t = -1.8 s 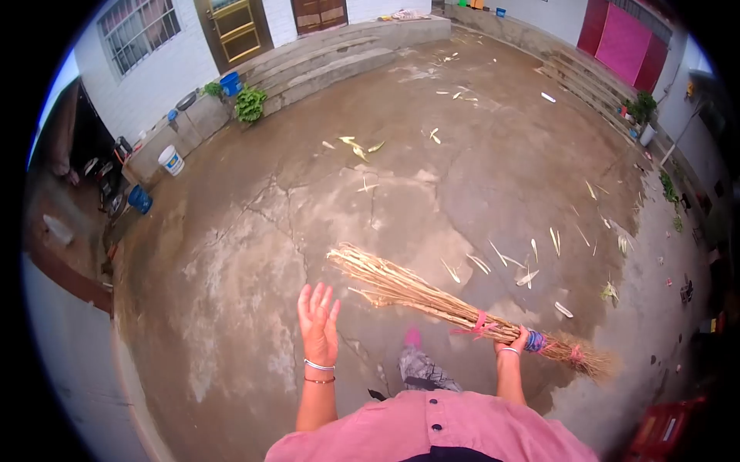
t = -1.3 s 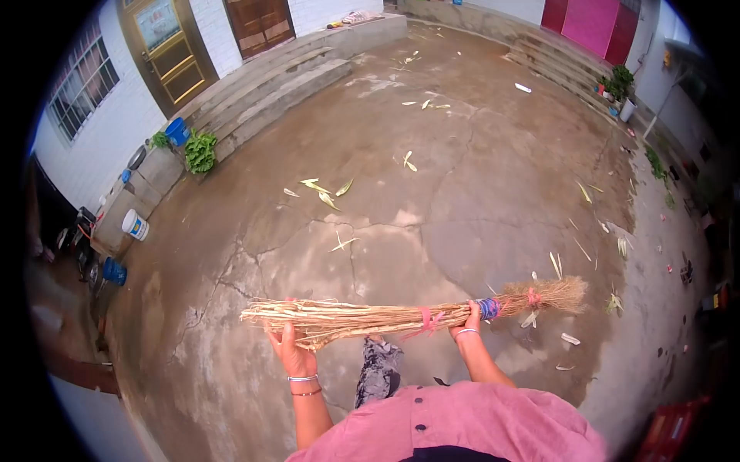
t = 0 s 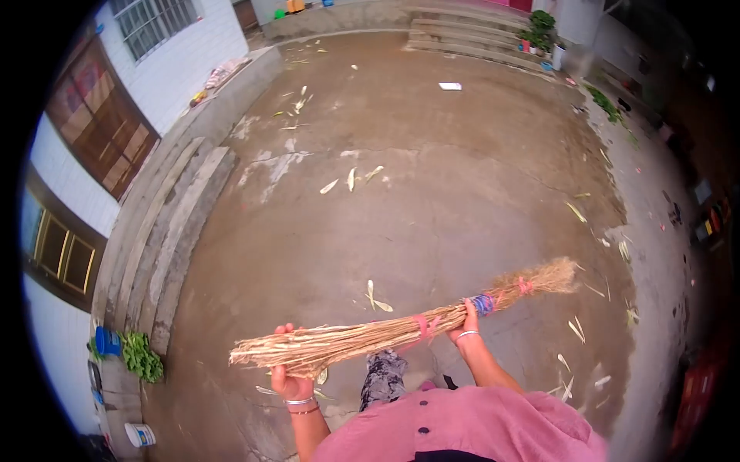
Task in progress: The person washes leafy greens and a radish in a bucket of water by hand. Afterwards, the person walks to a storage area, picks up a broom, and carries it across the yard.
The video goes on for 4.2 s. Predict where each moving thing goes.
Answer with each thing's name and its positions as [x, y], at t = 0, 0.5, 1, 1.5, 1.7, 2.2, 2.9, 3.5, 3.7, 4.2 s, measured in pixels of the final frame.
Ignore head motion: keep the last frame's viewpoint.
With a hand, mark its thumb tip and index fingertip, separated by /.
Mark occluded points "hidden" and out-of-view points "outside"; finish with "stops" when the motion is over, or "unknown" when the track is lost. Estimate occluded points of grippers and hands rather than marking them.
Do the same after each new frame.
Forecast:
straw broom: [410, 329] [406, 197] [442, 117] [416, 67] [409, 48] [396, 31] [352, 11] [332, 12] [321, 12] [306, 12]
left hand: [281, 365]/[275, 331] [312, 150]/[316, 136] [385, 71]/[381, 69] [374, 41]/[368, 42] [373, 23]/[370, 26] [369, 13]/[366, 16] [333, 2]/[329, 3] [317, 2]/[314, 5] [309, 4]/[305, 6] [293, 6]/[290, 8]
right hand: [467, 299]/[456, 301] [472, 225]/[461, 226] [485, 150]/[475, 153] [452, 87]/[445, 91] [446, 65]/[440, 70] [424, 45]/[419, 49] [373, 17]/[370, 20] [351, 18]/[349, 21] [336, 17]/[333, 19] [321, 15]/[319, 17]

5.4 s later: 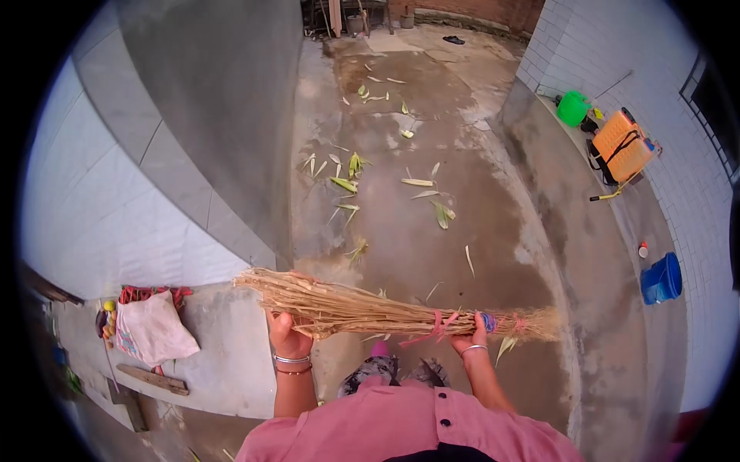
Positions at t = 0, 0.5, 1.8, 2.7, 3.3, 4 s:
straw broom: [405, 319] [433, 156] [425, 32] [455, 13] [481, 16] [490, 23]
left hand: [283, 313]/[284, 273] [374, 106]/[363, 106] [401, 7]/[393, 8] outside [474, 1]/[466, 1] [484, 9]/[478, 10]
right hand: [477, 311]/[466, 309] [477, 185]/[466, 185] [439, 51]/[435, 51] [470, 29]/[467, 30] [493, 30]/[490, 31] [500, 34]/[498, 35]

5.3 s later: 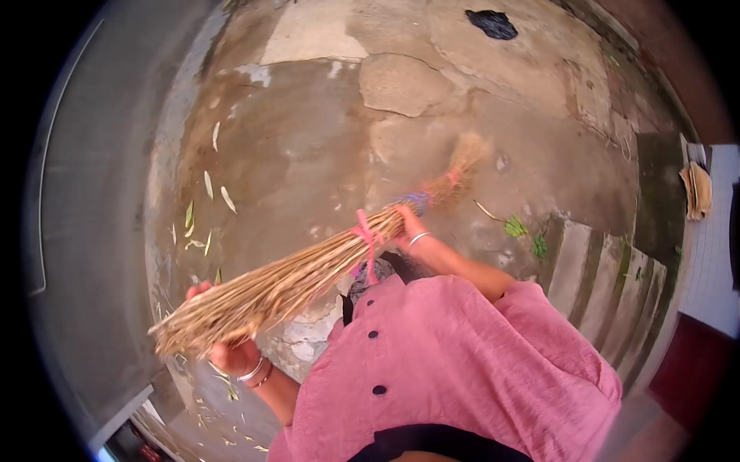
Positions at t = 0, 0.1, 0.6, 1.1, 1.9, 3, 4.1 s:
straw broom: [347, 245] [399, 234] [435, 221] [329, 335] [242, 295] [123, 298] [118, 313]
broad green leaf: [515, 228] [515, 228] [486, 218] [302, 166] [132, 304] [73, 266] hidden
left hand: [218, 345]/[187, 292] [293, 290]/[257, 238] [412, 238]/[363, 212] outside [195, 379]/[171, 370] [100, 351]/[103, 371] [105, 378]/[111, 389]
right hand: [397, 205]/[389, 209] [450, 203]/[440, 205] [452, 201]/[442, 205] [331, 252]/[327, 263] [290, 206]/[288, 212] [142, 270]/[147, 274] [129, 300]/[134, 301]

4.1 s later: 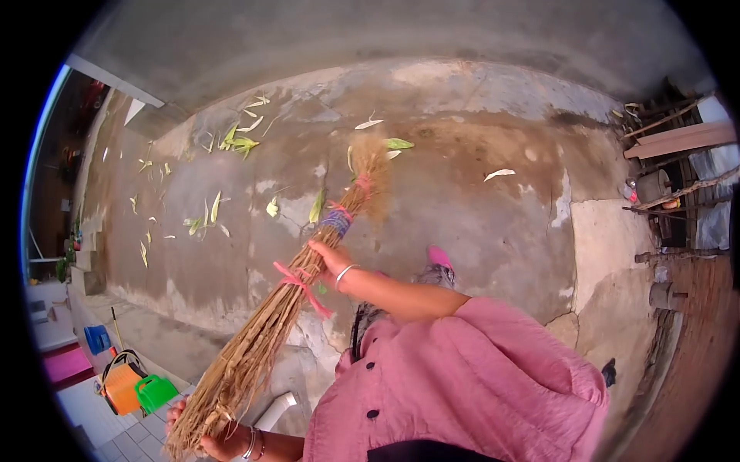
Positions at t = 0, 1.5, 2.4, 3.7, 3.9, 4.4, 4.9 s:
straw broom: [295, 283] [396, 226] [349, 275] [185, 209] [166, 183] [232, 131] [153, 180]
left hand: [199, 436]/[169, 414] [325, 356]/[278, 344] [276, 409]/[237, 401] [123, 267]/[115, 283] [100, 254]/[93, 267] [174, 152]/[164, 153] [93, 240]/[87, 247]
right hand: [311, 241]/[312, 242] [397, 195]/[397, 200] [359, 241]/[355, 249] [210, 197]/[213, 201] [195, 168]/[198, 173] [275, 110]/[279, 115] [182, 168]/[184, 174]

